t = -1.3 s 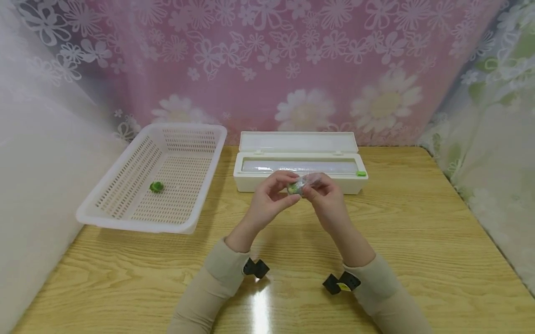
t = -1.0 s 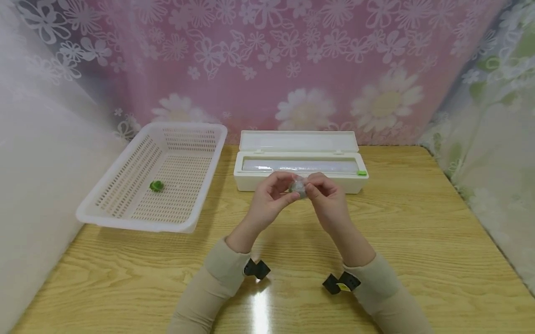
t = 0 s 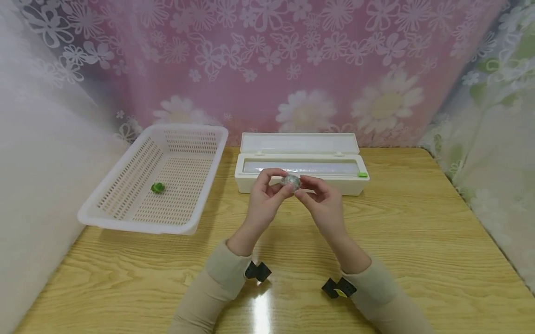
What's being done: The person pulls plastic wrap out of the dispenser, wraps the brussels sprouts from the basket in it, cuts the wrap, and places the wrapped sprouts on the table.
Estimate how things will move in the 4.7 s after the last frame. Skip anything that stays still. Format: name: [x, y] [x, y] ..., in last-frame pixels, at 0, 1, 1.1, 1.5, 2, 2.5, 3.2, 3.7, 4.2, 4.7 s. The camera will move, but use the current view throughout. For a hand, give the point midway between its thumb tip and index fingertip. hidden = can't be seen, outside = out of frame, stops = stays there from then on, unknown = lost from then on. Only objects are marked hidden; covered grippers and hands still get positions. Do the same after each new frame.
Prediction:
brussels sprout in plastic wrap: [292, 183] [297, 185] [296, 185] [298, 182] [298, 188] [299, 186] [298, 184] [298, 186] [298, 193] [301, 190]

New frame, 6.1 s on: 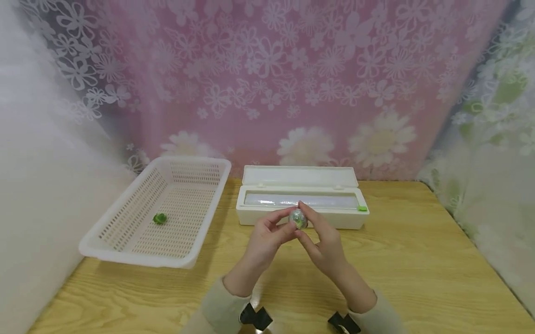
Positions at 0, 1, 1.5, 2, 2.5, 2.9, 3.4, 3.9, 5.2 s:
brussels sprout in plastic wrap: [298, 219] [295, 221] [294, 222] [297, 216] [296, 221] [296, 216] [301, 220] [331, 219] [385, 224]
left hand: [303, 215] [297, 215] [300, 218] [298, 213] [300, 217] [300, 216] [303, 217] [299, 219] [274, 227]
right hand: [303, 219] [299, 221] [299, 220] [301, 216] [301, 220] [302, 218] [308, 221] [335, 221] [387, 225]

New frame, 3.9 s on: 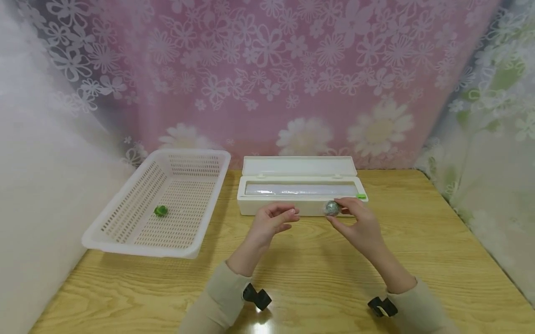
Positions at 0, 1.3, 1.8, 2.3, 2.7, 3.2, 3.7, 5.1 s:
brussels sprout in plastic wrap: [332, 208] [383, 212] [382, 220] [381, 223] stops
left hand: [301, 209] [276, 217] [273, 218] [273, 217] [270, 212] [264, 200] [257, 192] [258, 185]
right hand: [336, 210] [386, 213] [386, 219] [386, 223] [386, 221] [377, 211] [360, 198] [351, 193]

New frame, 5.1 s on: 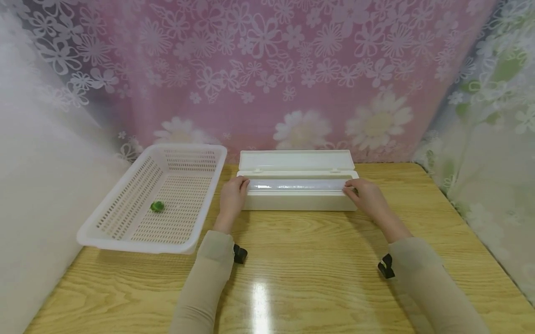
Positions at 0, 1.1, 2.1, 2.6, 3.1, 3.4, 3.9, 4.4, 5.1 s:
left hand: [255, 181] [254, 179] [251, 175] [249, 173] [247, 171] [246, 169] [243, 166] [240, 162] [236, 162]
right hand: [349, 188] [353, 183] [357, 175] [360, 172] [364, 169] [368, 168] [374, 165] [380, 160] [384, 160]

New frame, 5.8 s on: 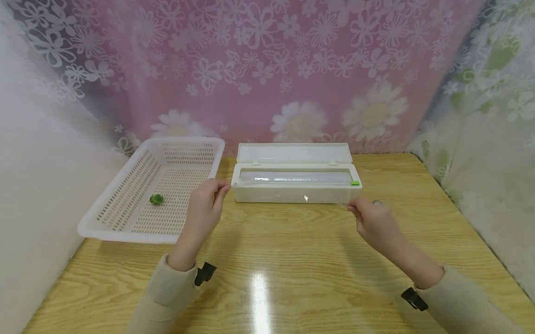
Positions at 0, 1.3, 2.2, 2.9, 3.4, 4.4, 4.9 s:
clear plastic wrap sheet: [293, 190] [297, 215] stops
left hand: [236, 187] [239, 242] [242, 245] [249, 242] [251, 250] stops
right hand: [354, 207] [362, 239] [358, 247] [357, 251] [356, 240] [349, 240] [350, 242]

